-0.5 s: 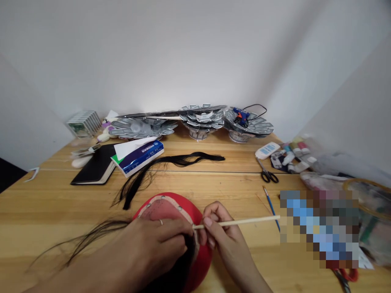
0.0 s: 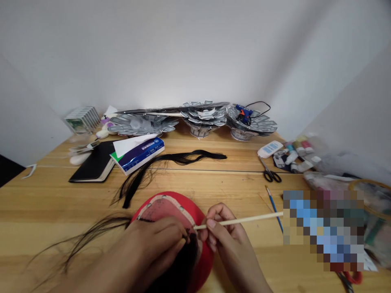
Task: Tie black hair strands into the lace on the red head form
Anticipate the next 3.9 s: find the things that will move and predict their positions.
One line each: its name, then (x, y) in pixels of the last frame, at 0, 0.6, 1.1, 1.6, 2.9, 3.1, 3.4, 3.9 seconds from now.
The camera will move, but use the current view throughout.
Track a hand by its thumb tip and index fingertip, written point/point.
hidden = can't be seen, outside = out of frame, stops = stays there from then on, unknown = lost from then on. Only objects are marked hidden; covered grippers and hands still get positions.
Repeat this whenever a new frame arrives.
wooden-handled hair hook: (238, 221) (235, 226) (235, 222) (234, 228) (231, 237) (232, 235) (233, 230) (232, 234)
thin bunch of black hair strands: (97, 230) (98, 224) (99, 223) (94, 222) (88, 229) stops
left hand: (183, 241)/(184, 264) (181, 231)/(188, 251) (180, 231)/(187, 250) (176, 223)/(178, 244) (175, 216)/(178, 239) (175, 214)/(173, 238) (175, 217)/(168, 242) (176, 227)/(168, 252)
right hand: (205, 213)/(207, 223) (205, 222)/(210, 232) (206, 218)/(211, 229) (205, 220)/(204, 230) (202, 226)/(202, 235) (201, 223)/(202, 234) (203, 219)/(204, 232) (203, 217)/(202, 231)

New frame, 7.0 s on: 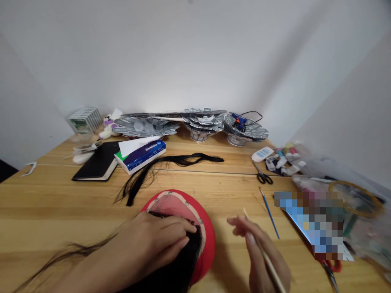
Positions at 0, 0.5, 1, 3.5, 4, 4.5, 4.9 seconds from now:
wooden-handled hair hook: (265, 255) (202, 252) (259, 224) (228, 244) (226, 244) (250, 230) (236, 212)
thin bunch of black hair strands: hidden (91, 235) (104, 228) stops
right hand: (241, 234)/(231, 222) (192, 261)/(180, 254) (237, 210)/(227, 197) (211, 233)/(213, 234) (208, 233)/(210, 235) (212, 220)/(213, 227) (209, 213)/(212, 221)

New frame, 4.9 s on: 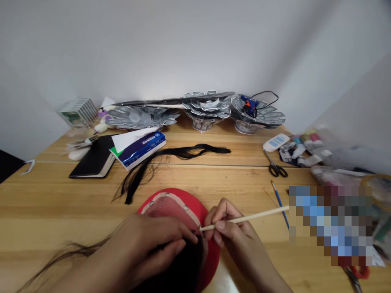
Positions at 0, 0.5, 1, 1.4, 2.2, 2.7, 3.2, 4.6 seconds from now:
wooden-handled hair hook: (244, 219) (251, 217) (252, 218) (250, 216) (248, 215) (248, 222) (245, 230) (245, 233)
thin bunch of black hair strands: (79, 248) outside outside outside (72, 264) (84, 249) (88, 243) (74, 253)
left hand: (186, 244)/(199, 250) (190, 227)/(186, 244) (188, 225)/(178, 246) (174, 232)/(179, 257) (190, 248)/(181, 267) (193, 243)/(182, 274) (189, 240)/(172, 266) (178, 225)/(185, 248)
right hand: (211, 219)/(215, 228) (211, 218)/(215, 226) (211, 218)/(216, 228) (211, 213)/(213, 221) (215, 210)/(211, 221) (216, 220)/(213, 230) (218, 227)/(215, 235) (214, 225)/(209, 235)

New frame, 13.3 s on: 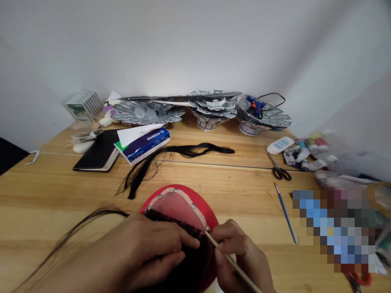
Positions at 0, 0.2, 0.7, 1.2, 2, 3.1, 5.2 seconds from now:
wooden-handled hair hook: (235, 265) (235, 265) (235, 265) (235, 266) (265, 259) (262, 234) (252, 227)
thin bunch of black hair strands: (92, 216) (92, 216) (92, 216) (92, 217) hidden (90, 236) (101, 217)
right hand: (219, 239)/(221, 259) (219, 240)/(224, 259) (218, 240)/(222, 262) (217, 236)/(222, 260) (224, 238)/(224, 244) (218, 225)/(224, 232) (224, 224)/(221, 230)

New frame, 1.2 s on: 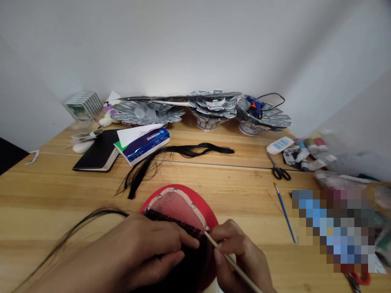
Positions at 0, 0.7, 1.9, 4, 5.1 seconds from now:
wooden-handled hair hook: (235, 265) (264, 258) (261, 233) (252, 226) (254, 235)
thin bunch of black hair strands: (92, 216) hidden (90, 236) (101, 217) (94, 221)
right hand: (216, 235)/(222, 260) (223, 238)/(224, 244) (217, 224)/(224, 232) (223, 224)/(221, 230) (224, 226)/(218, 234)

